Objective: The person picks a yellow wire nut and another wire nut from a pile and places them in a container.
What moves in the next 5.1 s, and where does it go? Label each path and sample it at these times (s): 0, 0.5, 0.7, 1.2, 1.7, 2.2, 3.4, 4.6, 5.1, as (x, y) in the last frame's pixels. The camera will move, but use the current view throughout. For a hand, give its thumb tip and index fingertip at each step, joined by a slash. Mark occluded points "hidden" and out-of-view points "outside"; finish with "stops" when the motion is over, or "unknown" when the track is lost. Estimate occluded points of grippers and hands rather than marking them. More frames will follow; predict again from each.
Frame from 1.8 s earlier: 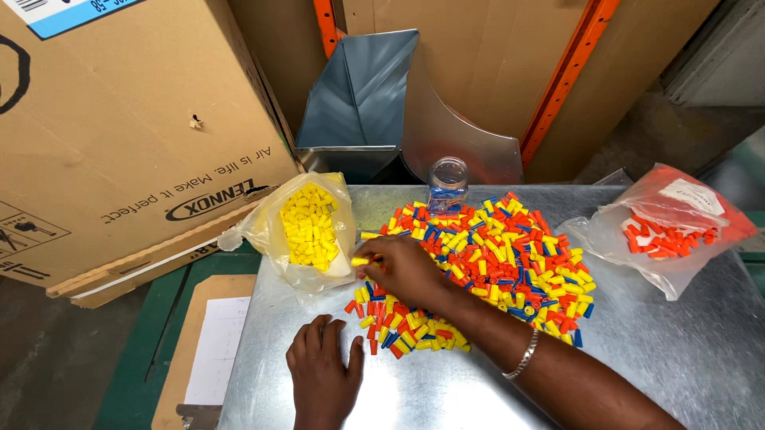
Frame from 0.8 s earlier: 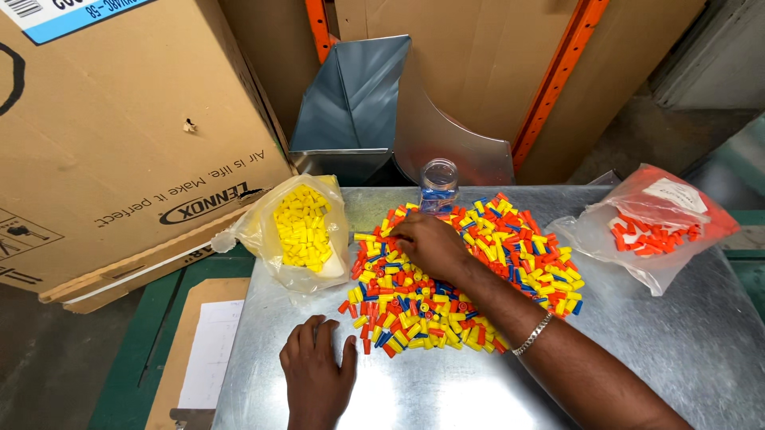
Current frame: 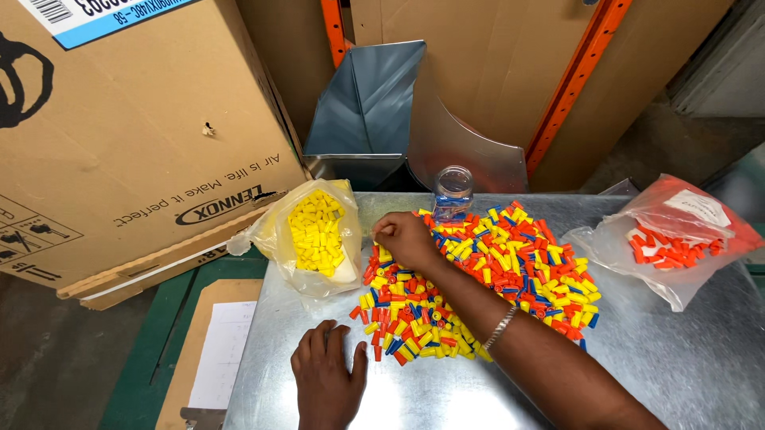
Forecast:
yellow wire nut: (377, 240) (356, 274) (331, 255) hidden hidden hidden hidden hidden hidden
right hand: (375, 234)/(371, 233) (352, 271)/(349, 267) (323, 259)/(323, 243) (402, 261)/(398, 249) (498, 252)/(491, 244) (490, 275)/(489, 269) (334, 233)/(325, 227) (427, 253)/(427, 244) (498, 239)/(498, 232)

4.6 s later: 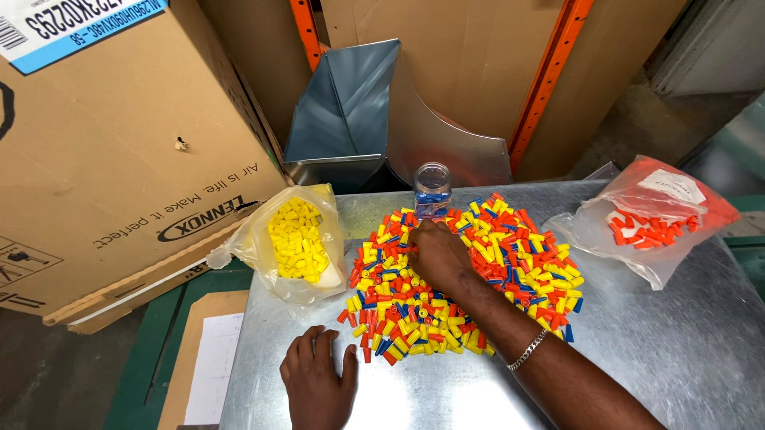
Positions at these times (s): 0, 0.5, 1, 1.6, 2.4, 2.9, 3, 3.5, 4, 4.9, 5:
orange-red wire nut: hidden (472, 229) (675, 227) hidden hidden hidden hidden hidden hidden hidden hidden
orange-red wire nut: hidden hidden hidden hidden (501, 230) (604, 226) (636, 233) hidden hidden hidden hidden
orange-red wire nut: hidden hidden hidden hidden hidden hidden hidden hidden (529, 232) (644, 229) (654, 226)
right hand: (408, 252)/(409, 243) (475, 233)/(475, 226) (671, 231)/(681, 225) (581, 233)/(580, 225) (499, 236)/(499, 224) (595, 234)/(600, 223) (636, 241)/(635, 231) (609, 230)/(599, 226) (523, 237)/(526, 223) (653, 233)/(643, 229) (658, 228)/(658, 226)

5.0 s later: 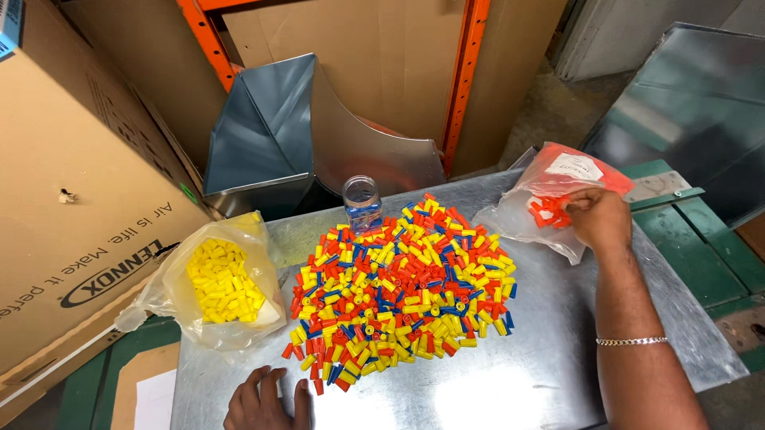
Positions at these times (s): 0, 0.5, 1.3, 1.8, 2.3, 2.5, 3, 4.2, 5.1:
orange-red wire nut: (429, 197) (429, 197) (432, 196) (433, 196) (506, 221) (546, 206) hidden hidden hidden
left hand: (302, 378)/(280, 374) (300, 378)/(278, 372) (301, 380)/(278, 372) (300, 379)/(278, 372) (299, 379)/(277, 372) (301, 378)/(279, 371) (300, 378)/(279, 371) (301, 379)/(278, 371) (311, 372)/(295, 361)
right hand: (568, 207)/(568, 205) (483, 216)/(480, 207) (435, 197)/(430, 203) (437, 194)/(434, 195) (509, 219)/(507, 220) (551, 209)/(554, 205) (470, 218)/(467, 206) (531, 224)/(528, 222) (565, 295)/(569, 283)

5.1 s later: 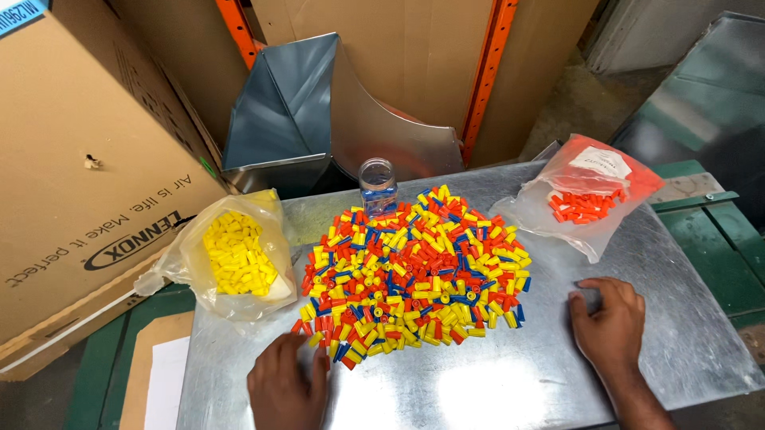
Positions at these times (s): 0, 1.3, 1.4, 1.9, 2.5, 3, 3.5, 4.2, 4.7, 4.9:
orange-red wire nut: hidden hidden hidden hidden hidden (411, 219) (524, 226) hidden hidden hidden
left hand: (318, 349)/(303, 337) (557, 215)/(552, 221) (558, 205)/(554, 203) (425, 219)/(432, 209) (405, 232)/(401, 213) (417, 231)/(416, 205) (529, 225)/(535, 219) (432, 221)/(428, 208) (412, 228)/(414, 207) (413, 235)/(414, 207)
right hand: (579, 293)/(585, 282) (565, 294)/(567, 282) (566, 294)/(569, 283) (566, 294)/(566, 283) (601, 316)/(580, 309) (609, 303)/(594, 290) (599, 287)/(571, 314) (571, 286)/(600, 315) (650, 319)/(643, 343) (633, 288)/(629, 307)

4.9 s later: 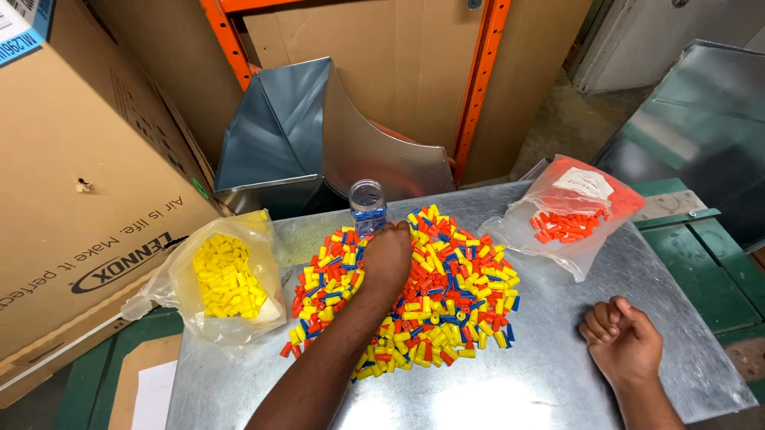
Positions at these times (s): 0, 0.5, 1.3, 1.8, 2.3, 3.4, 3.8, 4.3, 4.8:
left hand: (402, 254)/(403, 226) (408, 254)/(404, 225) (533, 231)/(531, 222) (454, 257)/(452, 243) (391, 260)/(396, 242) (530, 230)/(533, 231) (475, 227)/(483, 236) (413, 247)/(423, 224) (410, 246)/(403, 234)
right hand: (619, 306)/(616, 325) (560, 301)/(575, 328) (551, 304)/(565, 327) (546, 304)/(561, 327) stops

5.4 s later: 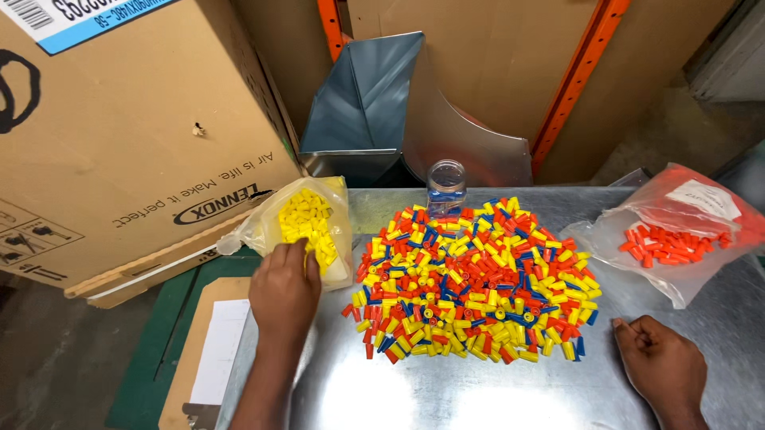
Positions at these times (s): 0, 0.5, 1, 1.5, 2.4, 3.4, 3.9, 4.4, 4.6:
yellow wire nut: hidden hidden (375, 241) (346, 261) hidden hidden hidden hidden hidden
left hand: (310, 254)/(302, 241) (370, 261)/(372, 242) (388, 275)/(383, 250) (349, 269)/(348, 259) (398, 279)/(400, 263) (320, 247)/(311, 228) (403, 266)/(409, 238) (413, 259)/(418, 235) (415, 256)/(419, 235)

